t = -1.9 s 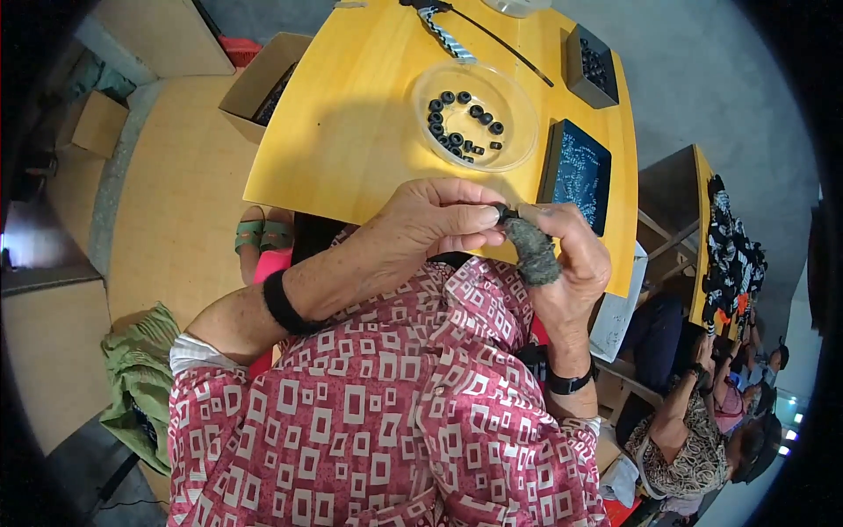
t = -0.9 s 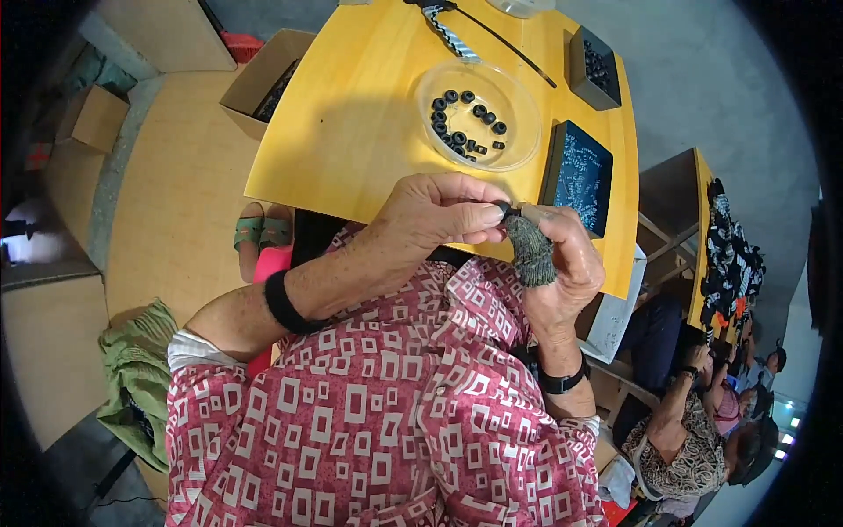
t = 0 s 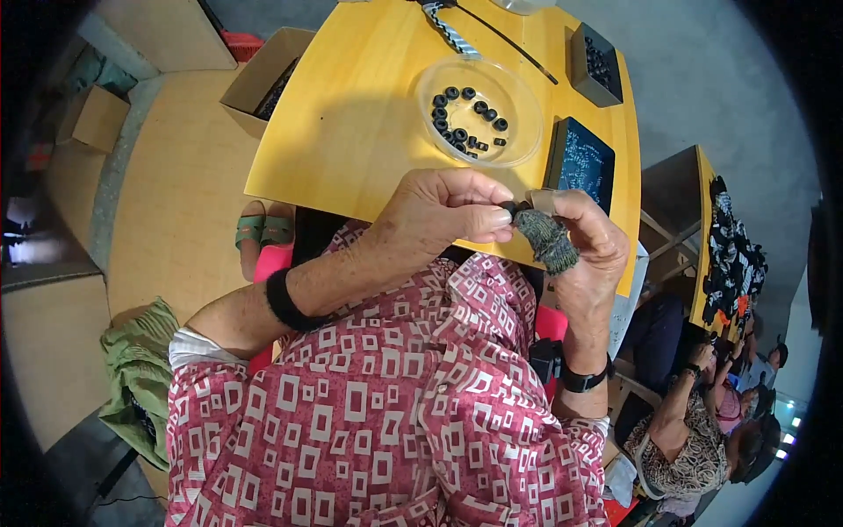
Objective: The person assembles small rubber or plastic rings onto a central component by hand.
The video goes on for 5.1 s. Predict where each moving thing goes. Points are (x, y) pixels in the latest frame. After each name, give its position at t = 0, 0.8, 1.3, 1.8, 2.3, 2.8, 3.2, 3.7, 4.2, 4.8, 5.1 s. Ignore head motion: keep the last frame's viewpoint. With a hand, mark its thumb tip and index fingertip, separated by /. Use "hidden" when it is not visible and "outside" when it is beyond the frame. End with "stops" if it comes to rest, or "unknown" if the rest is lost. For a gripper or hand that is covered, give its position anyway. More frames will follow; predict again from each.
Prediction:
black round ring: (507, 209) (504, 217) (496, 231) (497, 210) (495, 205) (500, 214) (500, 219) (500, 223) (501, 224) (487, 224) (500, 219)
small black plastic insert: (523, 207) hidden hidden (505, 206) (502, 200) (508, 209) (506, 211) (507, 215) (509, 217) (497, 216) hidden
left hand: (500, 218)/(509, 200) (499, 222)/(503, 208) (491, 236)/(496, 224) (486, 209)/(492, 201) (478, 198)/(487, 197) (485, 208)/(490, 207) (488, 213)/(492, 205) (492, 215)/(497, 211) (490, 196)/(498, 207) (524, 154)/(543, 192) (538, 138)/(570, 191)
right hand: (523, 227)/(538, 210) (519, 239)/(532, 219) (504, 255)/(516, 238) (489, 233)/(511, 207) (491, 222)/(512, 198) (490, 229)/(517, 205) (489, 230)/(514, 209) (491, 234)/(516, 216) (494, 232)/(522, 221) (476, 227)/(500, 211) (491, 225)/(512, 212)

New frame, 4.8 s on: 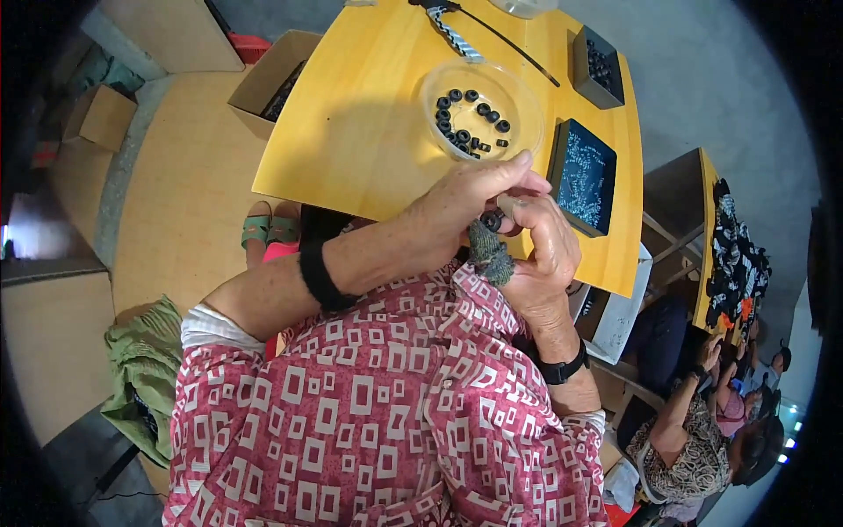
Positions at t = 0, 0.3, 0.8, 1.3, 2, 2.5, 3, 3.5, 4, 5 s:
black round ring: (490, 221) (502, 216) (541, 206) (529, 218) (529, 229) (519, 227) (550, 225) (550, 226) (547, 228) (549, 240)
small black plastic insert: (499, 213) hidden hidden hidden (540, 222) (529, 221) (558, 218) (556, 221) (555, 224) hidden
left hand: (525, 153)/(544, 191) (538, 137)/(571, 190) (532, 176)/(537, 189) (528, 204)/(529, 210) (534, 176)/(538, 196) (574, 162)/(600, 206) (543, 211)/(553, 209) (540, 224)/(549, 213) (536, 235)/(547, 219) (536, 246)/(548, 229)
right hand: (480, 224)/(503, 208) (494, 222)/(513, 209) (524, 215)/(553, 201) (514, 230)/(545, 204) (534, 245)/(546, 219) (509, 231)/(537, 218) (543, 230)/(567, 207) (539, 237)/(562, 216) (541, 240)/(567, 207) (547, 255)/(563, 220)

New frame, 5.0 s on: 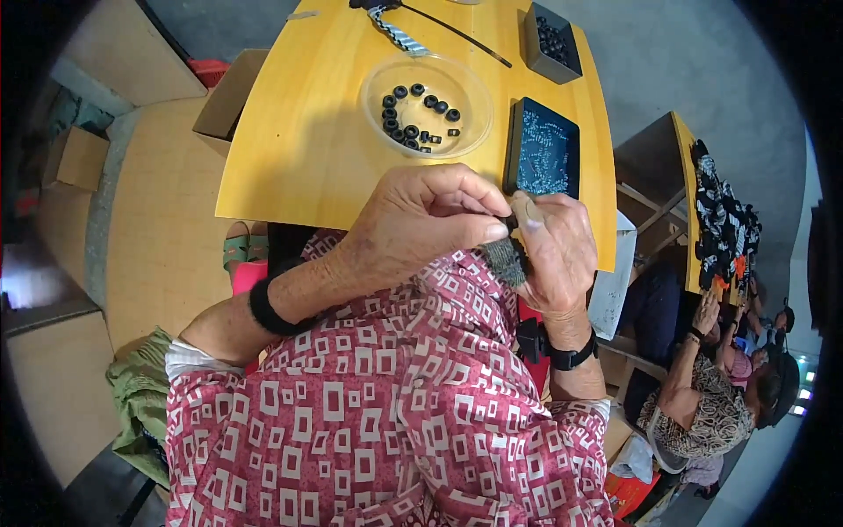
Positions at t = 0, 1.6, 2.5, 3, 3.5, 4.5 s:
black round ring: (507, 224) hidden (482, 210) (480, 218) stops
left hand: (492, 233)/(504, 213) (491, 218)/(505, 201) (478, 203)/(484, 199) (475, 226)/(484, 212) (468, 228)/(475, 214) (480, 227)/(482, 215)
right hand: (509, 240)/(519, 201) (501, 240)/(503, 207) (499, 235)/(506, 215) (497, 245)/(507, 225) (489, 242)/(504, 223) (479, 243)/(499, 217)

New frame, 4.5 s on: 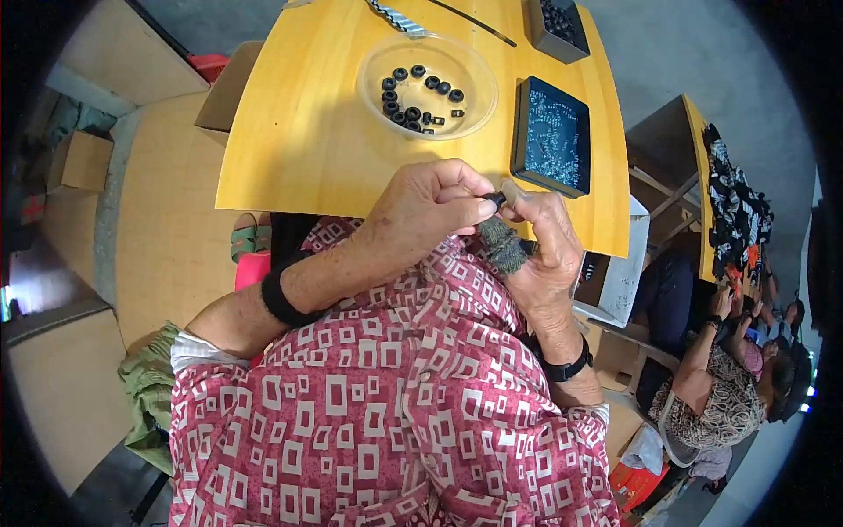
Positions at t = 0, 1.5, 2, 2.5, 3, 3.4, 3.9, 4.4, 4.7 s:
right hand: (489, 229)/(509, 201) (509, 233)/(524, 216) (493, 226)/(514, 208) (489, 222)/(509, 209) (493, 231)/(505, 214) (503, 239)/(513, 215) (497, 232)/(512, 222) (488, 228)/(511, 206) (486, 235)/(505, 211)

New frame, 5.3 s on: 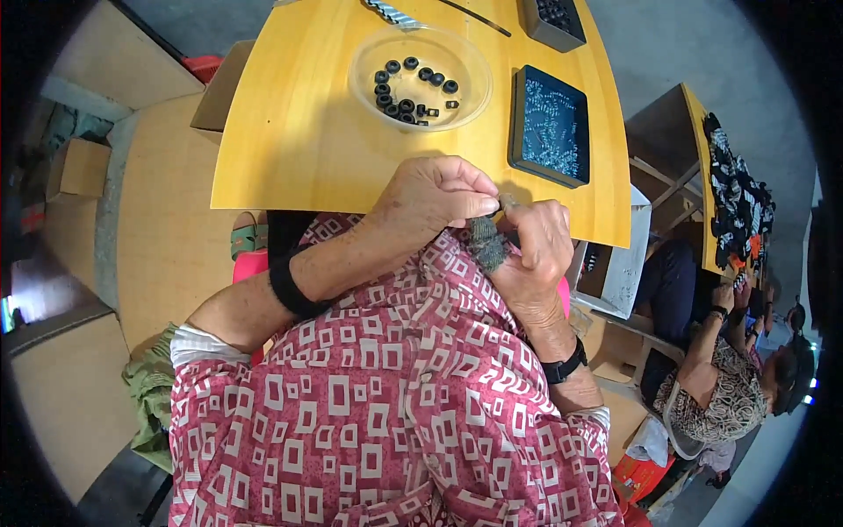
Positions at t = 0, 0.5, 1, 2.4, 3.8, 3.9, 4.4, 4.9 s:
black round ring: (494, 207) (497, 205) (498, 207) (484, 201) (504, 176) (500, 177) (495, 185) (476, 189)
small black plastic insert: (504, 200) (504, 200) (504, 201) (495, 195) (513, 162) (507, 171) (499, 177) (489, 183)
left hand: (492, 202)/(493, 194) (494, 196)/(496, 191) (495, 196)/(494, 190) (506, 142)/(524, 166) (490, 182)/(497, 170) (489, 185)/(496, 174) (485, 191)/(487, 181) (508, 123)/(535, 153)
right hand: (496, 222)/(508, 216) (493, 219)/(511, 211) (493, 219)/(513, 214) (476, 205)/(503, 198) (512, 197)/(525, 157) (520, 201)/(522, 161) (512, 202)/(515, 180) (483, 199)/(495, 177)

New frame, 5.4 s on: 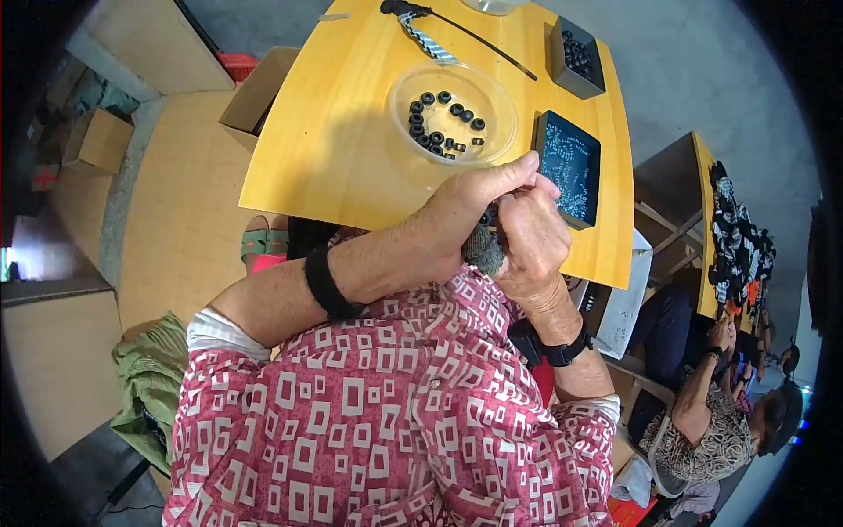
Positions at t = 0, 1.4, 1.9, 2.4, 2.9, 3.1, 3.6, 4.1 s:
black round ring: (489, 215) (499, 214) (501, 209) (504, 215) (505, 211) (506, 213) (501, 203) (506, 211)
small black plastic insert: hidden hidden (513, 207) (523, 214) (525, 215) (527, 219) (528, 217) (527, 209)
left hand: (529, 157)/(557, 198) (486, 204)/(492, 200) (492, 210)/(500, 203) (500, 227)/(509, 212) (498, 222)/(508, 206) (499, 220)/(510, 207) (488, 202)/(501, 196) (494, 213)/(507, 203)
right hand: (485, 220)/(497, 205) (513, 237)/(522, 193) (508, 230)/(524, 208) (525, 227)/(532, 209) (518, 238)/(535, 215) (522, 242)/(538, 217) (529, 237)/(538, 218) (536, 221)/(537, 206)

